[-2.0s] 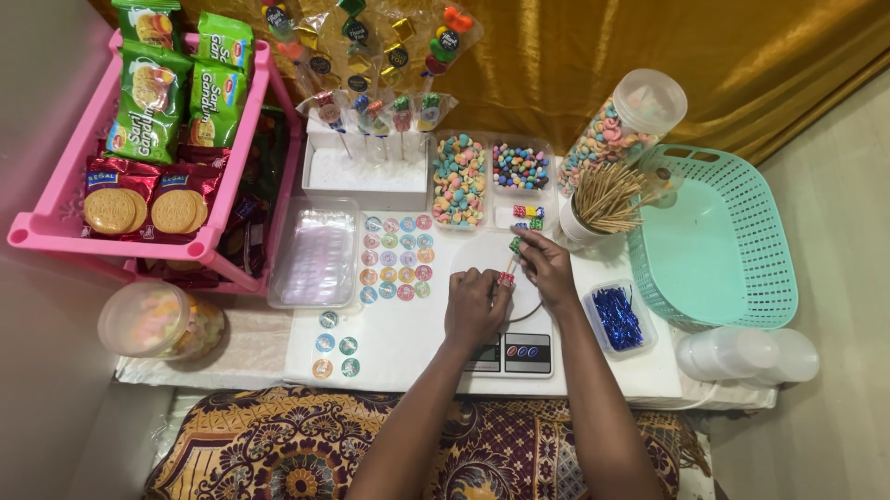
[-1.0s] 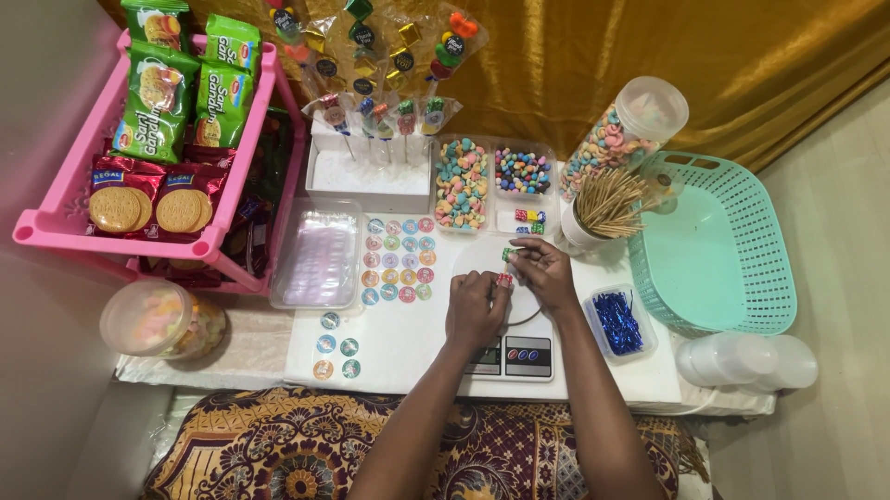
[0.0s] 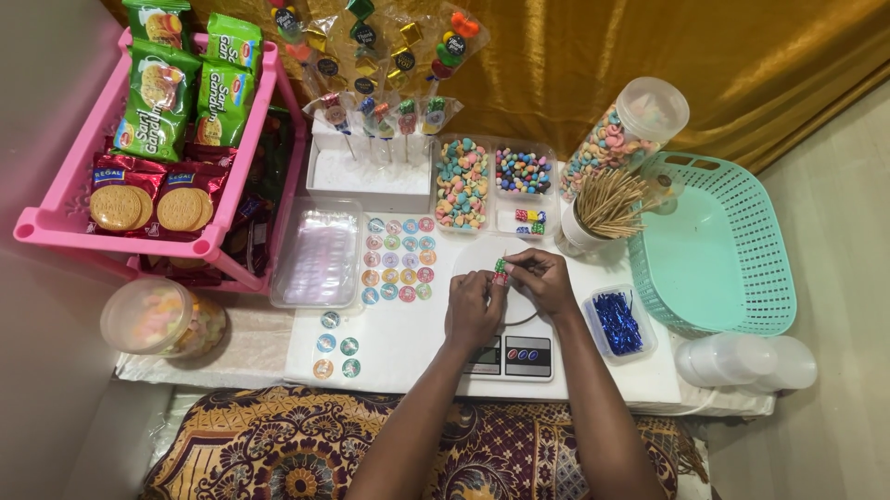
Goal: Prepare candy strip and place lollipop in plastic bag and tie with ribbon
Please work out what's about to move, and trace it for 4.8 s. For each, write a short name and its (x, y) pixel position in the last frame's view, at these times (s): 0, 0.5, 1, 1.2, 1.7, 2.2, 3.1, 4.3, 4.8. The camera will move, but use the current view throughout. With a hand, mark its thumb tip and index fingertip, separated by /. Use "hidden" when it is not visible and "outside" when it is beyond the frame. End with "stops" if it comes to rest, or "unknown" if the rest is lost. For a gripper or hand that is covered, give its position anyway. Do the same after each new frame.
blue dice candy: hidden hidden hidden hidden hidden hidden hidden (521, 231) (520, 255)
left hand: (501, 280)/(498, 286) (504, 280)/(498, 281) (500, 275)/(497, 275) (500, 276)/(493, 263) (510, 303)/(500, 264) (515, 297)/(503, 267) stops
right hand: (499, 270)/(500, 262) (508, 268)/(509, 244) (505, 271)/(504, 250) (503, 269)/(504, 249) (515, 276)/(505, 263) (536, 232)/(537, 224) (533, 216)/(532, 216) (529, 253)/(532, 251) (522, 267)/(517, 242)

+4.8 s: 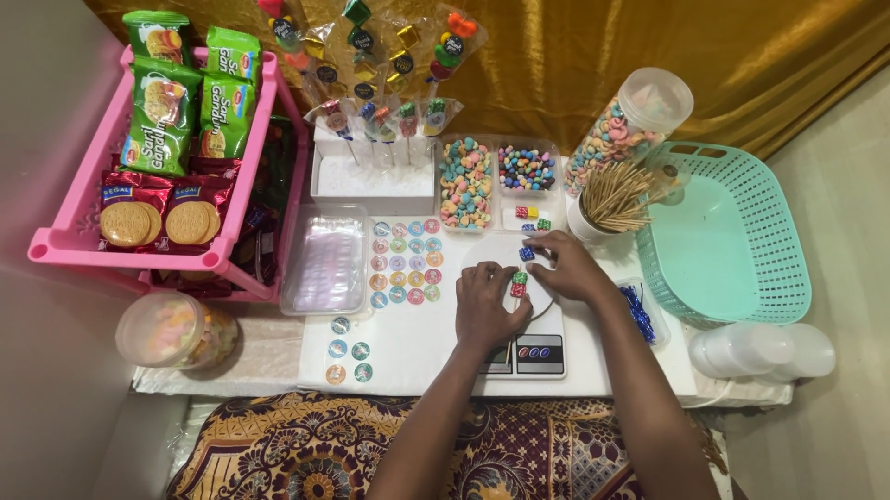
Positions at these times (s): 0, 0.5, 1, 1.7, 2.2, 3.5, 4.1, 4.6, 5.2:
wooden skewer with red dice candy: (517, 290) (518, 290) (519, 290) (519, 291) (517, 291) (527, 279) (520, 298) (532, 278) (535, 277)
blue dice candy: (527, 254) (522, 256) (522, 259) (521, 262) (520, 266) (534, 257) (509, 275) stops
left hand: (525, 299)/(514, 272) (525, 298)/(515, 271) (526, 298)/(515, 272) (528, 298)/(512, 271) (526, 298)/(511, 269) (521, 300)/(510, 293) (505, 277)/(499, 257) (512, 284)/(507, 268) (514, 282)/(510, 269)
right hand: (529, 266)/(524, 241) (526, 262)/(521, 247) (525, 264)/(522, 252) (526, 267)/(520, 254) (518, 285)/(521, 260) (523, 289)/(537, 253) (519, 310)/(505, 260) (532, 287)/(532, 272) (529, 285)/(527, 271)

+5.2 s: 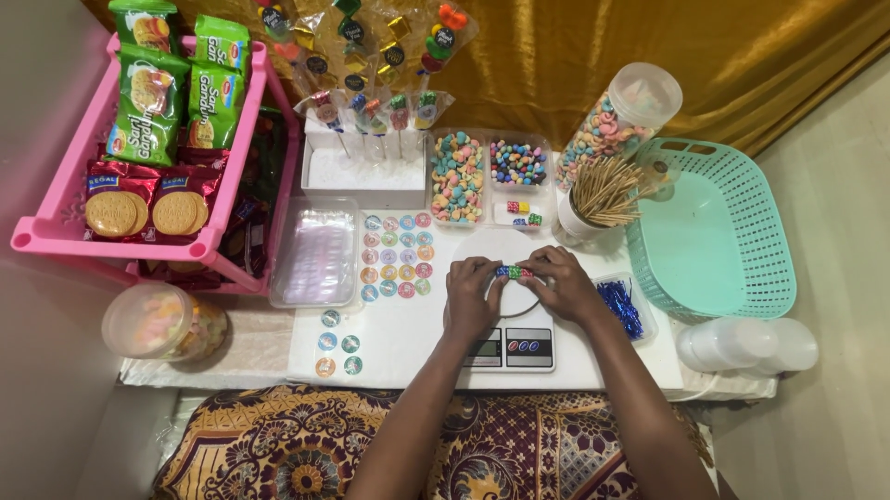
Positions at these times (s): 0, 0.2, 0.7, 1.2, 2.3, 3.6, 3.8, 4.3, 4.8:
left hand: (505, 277)/(501, 264) (504, 277)/(501, 265) (503, 277)/(501, 265) (502, 278)/(501, 265) (501, 276)/(496, 259) (494, 280)/(496, 275) (493, 280)/(496, 273) (335, 278)/(323, 269) (311, 253)/(309, 243)
right hand: (519, 280)/(517, 267) (519, 279)/(516, 267) (518, 278)/(517, 264) (518, 278)/(516, 265) (520, 277)/(521, 257) (547, 302)/(551, 333) (551, 300)/(553, 330) (552, 301)/(554, 331) (556, 306)/(557, 336)

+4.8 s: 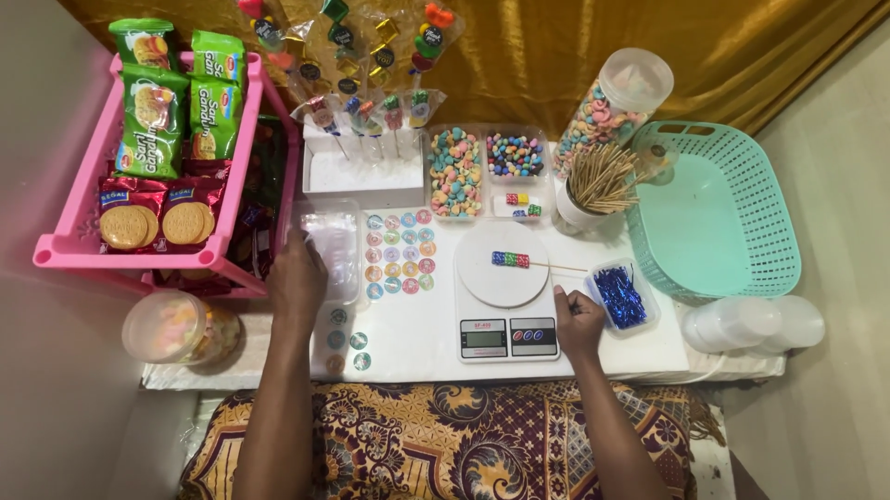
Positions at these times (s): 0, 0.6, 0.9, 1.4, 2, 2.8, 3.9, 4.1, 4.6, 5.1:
small clear plastic bag: hidden hidden (326, 243) (326, 241) (324, 239) (292, 222) (486, 267) (482, 273) stops
left hand: (310, 249)/(309, 239) (325, 258)/(310, 244) (333, 250)/(317, 259) (331, 274)/(314, 263) (325, 271)/(310, 261) (306, 229)/(304, 245) (483, 254)/(485, 244) (480, 259)/(481, 257) (450, 247)/(467, 264) (450, 247)/(463, 254)
right hand: (557, 290)/(559, 319) (556, 290)/(559, 318) (557, 290)/(559, 317) (557, 289)/(559, 316) (559, 289)/(560, 316) (559, 289)/(560, 315) (500, 270)/(498, 267) (497, 271)/(503, 287) (508, 289)/(507, 264) (490, 277)/(511, 291)

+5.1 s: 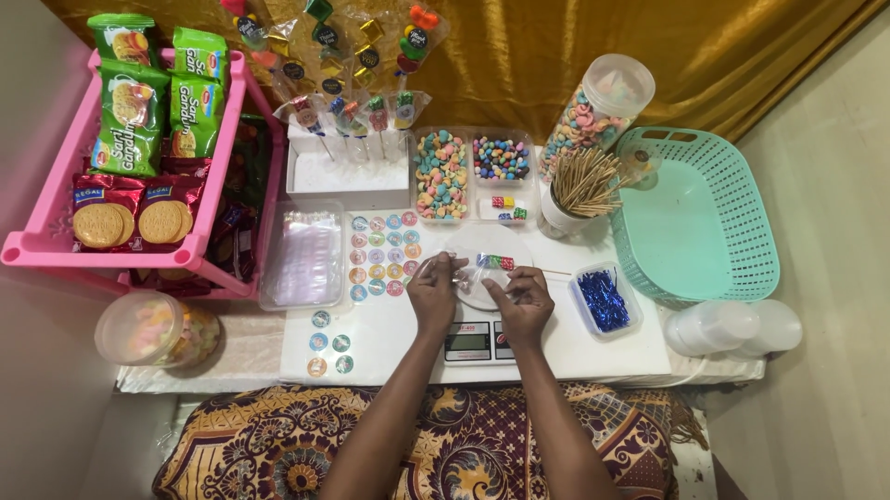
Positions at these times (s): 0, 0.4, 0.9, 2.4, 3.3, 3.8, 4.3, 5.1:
left hand: (445, 253)/(458, 259) (444, 256)/(445, 246) (439, 254)/(439, 262) (452, 233)/(439, 232) (429, 212)/(431, 253) (426, 210)/(425, 244) (456, 237)/(457, 234) (467, 237)/(445, 225)
right hand: (484, 282)/(505, 297) (500, 273)/(517, 272) (478, 285)/(497, 291) (468, 292)/(485, 265) (463, 295)/(478, 269) (458, 300)/(477, 268) (484, 290)/(476, 279) (467, 290)/(480, 265)

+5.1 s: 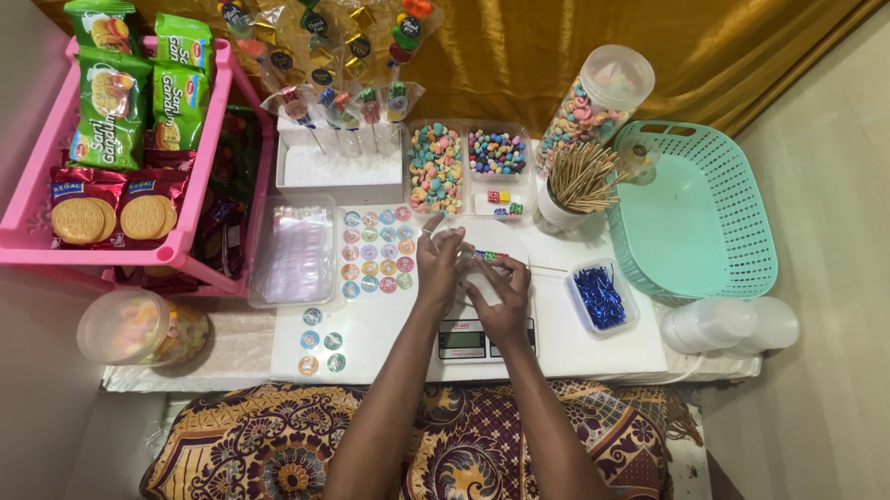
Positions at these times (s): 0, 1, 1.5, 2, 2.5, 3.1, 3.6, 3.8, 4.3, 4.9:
wooden skewer with red dice candy: (502, 258) (502, 258) (493, 259) (497, 263) (482, 257) (481, 253) (482, 254) (481, 253) (484, 243) (485, 240)
green dice candy: (489, 256) (489, 256) (480, 257) (487, 259) (471, 252) (473, 244) (473, 244) (474, 241) (479, 232) (479, 229)
blue dice candy: (478, 254) (478, 254) (467, 255) (474, 256) (459, 247) (465, 236) (464, 235) (465, 233) (471, 221) (473, 216)
small clear plastic bag: (473, 275) (445, 253) (443, 249) (452, 249) (459, 243) (465, 238) (470, 240) (472, 241) (478, 233) (479, 230)
left hand: (464, 229)/(441, 217) (422, 234)/(412, 218) (424, 233)/(394, 208) (430, 236)/(392, 209) (447, 232)/(433, 205) (457, 237)/(455, 208) (456, 244)/(481, 210) (464, 248)/(492, 213) (476, 229)/(493, 215) (488, 237)/(504, 226)
right hand: (464, 283)/(476, 258) (484, 275)/(492, 257) (493, 273)/(505, 247) (496, 274)/(502, 260) (481, 267)/(487, 254) (479, 268)/(494, 249) (485, 266)/(496, 247) (482, 264)/(490, 253) (486, 256)/(486, 265) (487, 256)/(488, 269)

